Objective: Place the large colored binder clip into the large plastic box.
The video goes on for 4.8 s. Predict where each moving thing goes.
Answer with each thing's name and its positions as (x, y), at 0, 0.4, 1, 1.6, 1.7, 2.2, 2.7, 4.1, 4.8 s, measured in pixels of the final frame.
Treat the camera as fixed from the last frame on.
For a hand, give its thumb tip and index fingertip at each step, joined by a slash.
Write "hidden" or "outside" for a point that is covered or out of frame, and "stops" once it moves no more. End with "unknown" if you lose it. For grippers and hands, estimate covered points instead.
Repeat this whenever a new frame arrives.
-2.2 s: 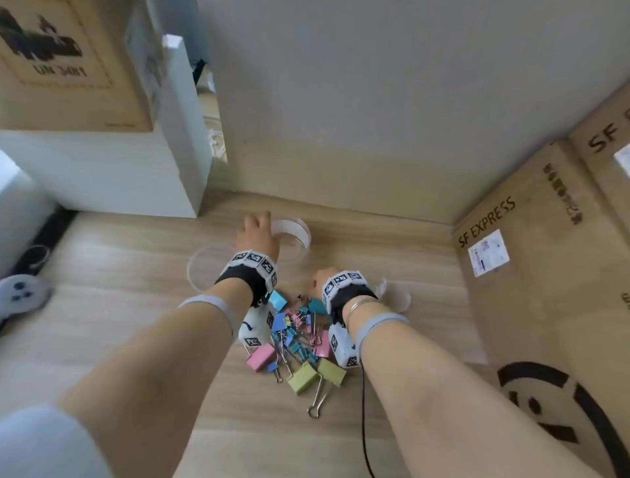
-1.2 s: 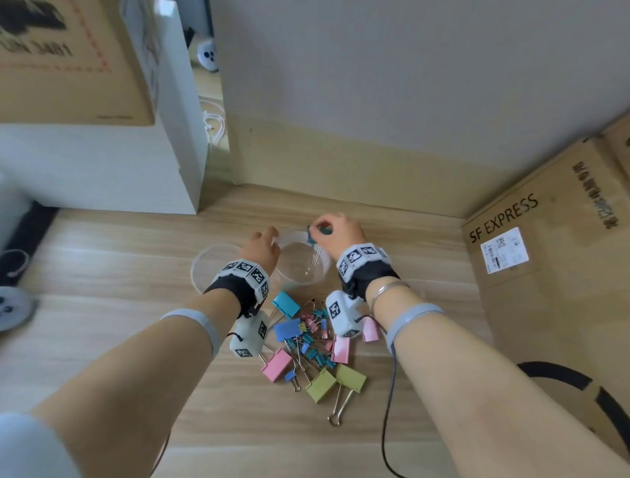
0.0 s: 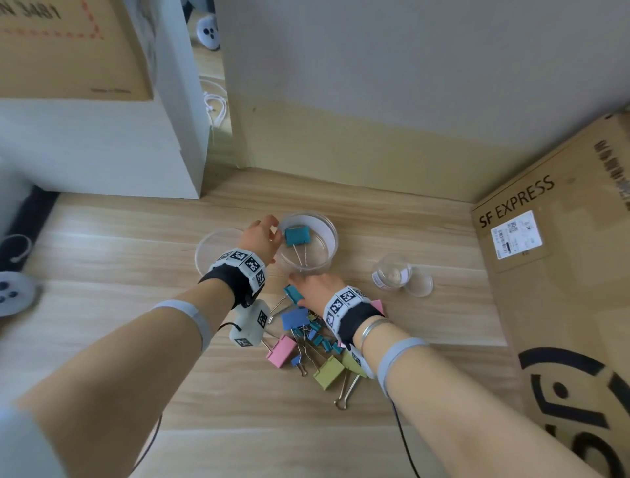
large clear plastic box: (307, 242) (307, 243) (307, 250) (309, 257) stops
large light blue binder clip: (293, 293) (331, 258) (313, 268) stops
large dark blue binder clip: (294, 318) (294, 318) (294, 318) hidden hidden hidden hidden (306, 290) (314, 295)
large pink binder clip: (378, 306) (378, 306) (378, 306) (378, 306) (378, 306) (378, 306) hidden (367, 329) (361, 329)
left hand: (281, 230)/(278, 226) (281, 230)/(278, 227) (281, 238)/(278, 232) (329, 305)/(331, 292) (323, 316)/(326, 297) (301, 328)/(322, 297) (293, 325)/(310, 299) (312, 301)/(312, 289) (319, 298)/(322, 292)
right hand: (298, 299)/(292, 278) (336, 254)/(335, 254) (324, 252)/(318, 248) (364, 304)/(359, 301) (365, 311)/(360, 303) (366, 309)/(359, 302) (374, 323)/(371, 316) (351, 300)/(364, 314) (336, 306)/(357, 317)

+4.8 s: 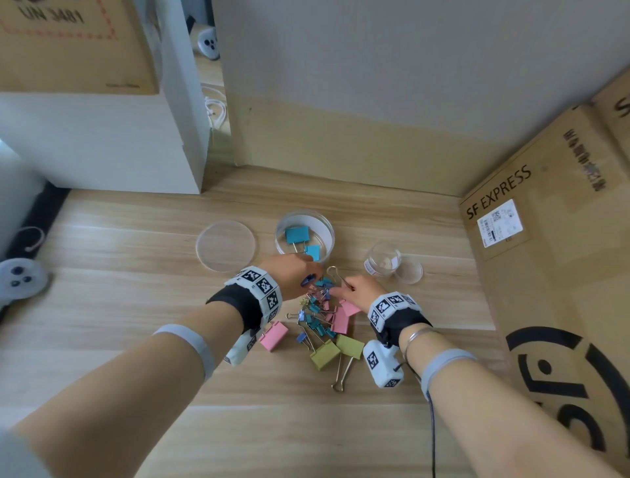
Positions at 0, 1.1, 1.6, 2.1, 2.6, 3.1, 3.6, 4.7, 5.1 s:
large dark blue binder clip: (308, 280) hidden (282, 251) stops
large pink binder clip: (350, 306) (348, 259) (301, 261) (298, 269) stops
large pink binder clip: (274, 336) (274, 336) (274, 336) (274, 336) (274, 336) (276, 336) (302, 306) (306, 249) (306, 249)
large pink binder clip: (341, 321) (341, 321) (341, 321) (341, 321) (341, 321) (343, 317) (349, 307) (349, 249) (295, 262)
left hand: (312, 279)/(315, 274) (298, 226)/(308, 213) (277, 224)/(276, 220) (272, 227)/(266, 230) (268, 284)/(270, 289) (273, 347)/(284, 329) (302, 299)/(298, 294) (283, 213)/(293, 212) (270, 224)/(276, 216)
right hand: (329, 289)/(348, 299) (341, 232)/(339, 236) (299, 253)/(301, 239) (316, 230)/(310, 225) (328, 310)/(340, 303) (336, 317)/(340, 308) (343, 308)/(337, 304) (342, 243)/(336, 238) (292, 249)/(291, 246)

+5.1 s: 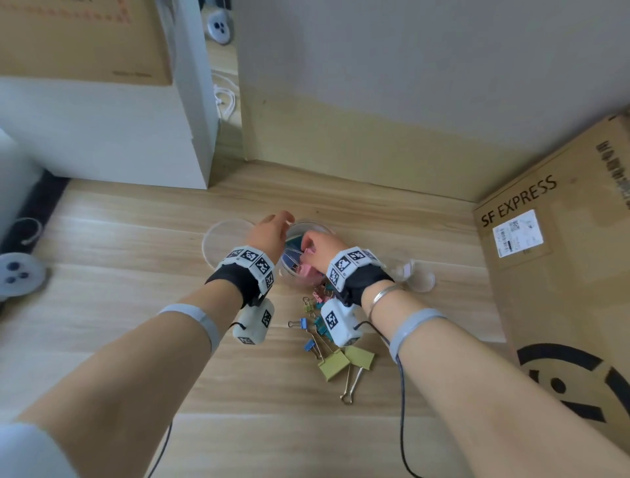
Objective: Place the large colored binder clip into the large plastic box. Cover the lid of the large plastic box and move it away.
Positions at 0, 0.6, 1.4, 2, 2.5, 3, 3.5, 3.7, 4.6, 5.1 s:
large clear plastic box: (302, 252) (302, 252) (302, 252) (302, 252) (302, 252) (302, 252) (302, 252) (302, 252) (320, 254) (300, 252)
large clear round lid: (226, 243) (226, 243) (226, 243) (226, 243) (226, 243) (226, 243) (243, 241) (248, 225) (317, 244) (300, 247)
large yellow binder clip: (334, 365) (334, 365) (338, 360) (367, 277) (323, 247) (309, 258) (309, 258) (309, 258) (307, 261) (306, 262)
large yellow binder clip: (359, 357) (359, 357) (368, 356) (384, 308) (384, 254) (320, 239) (316, 237) (317, 240) hidden hidden
left hand: (282, 227)/(289, 217) (324, 274)/(337, 263) (328, 371)/(352, 346) (359, 292)/(366, 258) (326, 261)/(323, 232) (265, 219)/(269, 209) (264, 265)/(245, 216) (274, 248)/(251, 203) (327, 285)/(329, 225) (312, 290)/(283, 221)
right hand: (305, 254)/(303, 250) (355, 281)/(353, 284) (354, 351)/(352, 340) (376, 292)/(373, 295) (385, 235)/(377, 242) (318, 237)/(318, 237) (313, 239)/(317, 241) (324, 236)/(323, 239) (325, 245)/(330, 216) (300, 287)/(286, 219)

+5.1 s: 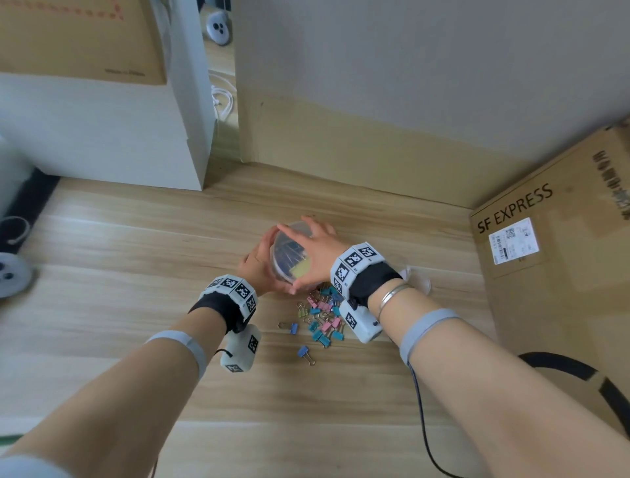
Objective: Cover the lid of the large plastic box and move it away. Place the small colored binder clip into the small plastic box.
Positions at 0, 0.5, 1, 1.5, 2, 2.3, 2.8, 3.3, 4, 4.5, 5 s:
large clear plastic box: (294, 256) (296, 256) (299, 254) (314, 216) (301, 188) stops
large clear round lid: (294, 251) (296, 250) (299, 249) (315, 209) (301, 181) stops
small clear plastic box: (395, 276) (395, 276) (395, 276) hidden hidden hidden (385, 277) (329, 273) stops
large yellow binder clip: (300, 267) (300, 267) (300, 266) (307, 221) (294, 194) stops
large yellow binder clip: hidden hidden hidden (327, 207) (313, 182) stops
bunch of small colored binder clips: (322, 316) (322, 316) (322, 316) (322, 316) (322, 316) (322, 316) (322, 316) (322, 316) (322, 316) (327, 340) (339, 329)
left hand: (306, 295)/(277, 225) (300, 294)/(282, 232) (300, 293)/(284, 232) (299, 239)/(288, 199) (288, 210)/(277, 170) (283, 225)/(275, 198) (327, 276)/(329, 272) (338, 310)/(346, 313) (316, 309)/(321, 302) (317, 354)/(322, 322) (324, 338)/(319, 317)
right hand: (294, 292)/(280, 223) (280, 278)/(291, 218) (283, 280)/(291, 222) (329, 213)/(343, 191) (319, 192)/(329, 170) (342, 208)/(345, 192) (383, 291)/(374, 263) (320, 286)/(321, 253) (339, 353)/(330, 303) (344, 337)/(329, 322) (351, 326)/(345, 327)

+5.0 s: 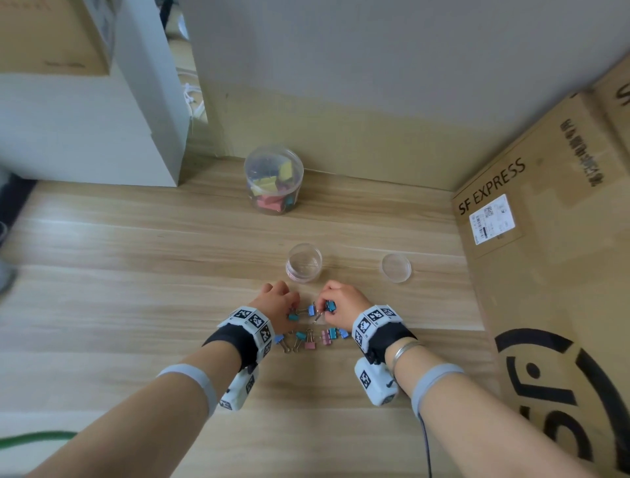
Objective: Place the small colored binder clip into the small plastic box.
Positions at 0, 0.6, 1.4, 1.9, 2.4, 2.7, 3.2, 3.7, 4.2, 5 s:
bunch of small colored binder clips: (315, 315) (306, 263) stops
left hand: (300, 325)/(296, 304) (287, 314)/(294, 308) (311, 256)/(317, 252) (300, 288)/(301, 290) (288, 335)/(300, 305) (282, 340)/(307, 314) (293, 323)/(301, 315) (292, 305)/(301, 300) (283, 285)/(293, 281) (279, 301)/(281, 294)
right hand: (327, 312)/(321, 313) (311, 264)/(297, 257) (321, 304)/(331, 270) (318, 311)/(314, 296) (331, 280)/(327, 278) (312, 264)/(307, 256) (330, 355)/(321, 320) (327, 315)/(317, 303) (306, 263)/(294, 252) (301, 355)/(280, 318)

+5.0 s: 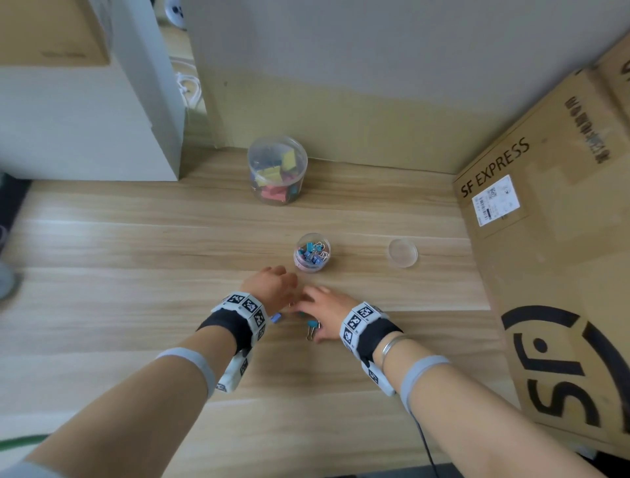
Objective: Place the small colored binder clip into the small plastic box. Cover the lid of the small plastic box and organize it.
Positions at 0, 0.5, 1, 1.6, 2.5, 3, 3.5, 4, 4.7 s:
small clear plastic box: (312, 252) (312, 252) (312, 252) (312, 252) (316, 251) (316, 257) (315, 259) (317, 261) (322, 264)
small clear round lid: (403, 252) (403, 252) (403, 252) (382, 254) (351, 257) (317, 253) (317, 252) (322, 256) (325, 259)
bunch of small colored binder clips: (312, 254) (312, 254) (313, 254) (320, 252) (315, 255) (317, 258) (316, 262) (319, 262) (322, 264)
left hand: (291, 291)/(291, 284) (278, 319)/(294, 302) (296, 280)/(307, 275) (320, 247)/(329, 233) (317, 276)/(306, 236) (321, 277)/(309, 242) (319, 276)/(307, 242) (319, 285)/(312, 245) (325, 287)/(315, 249)
right hand: (315, 342)/(292, 308) (320, 312)/(310, 305) (328, 253)/(318, 248) (361, 241)/(349, 239) (355, 273)/(347, 236) (317, 273)/(309, 236) (304, 257)/(331, 245) (315, 277)/(318, 243) (319, 276)/(330, 247)

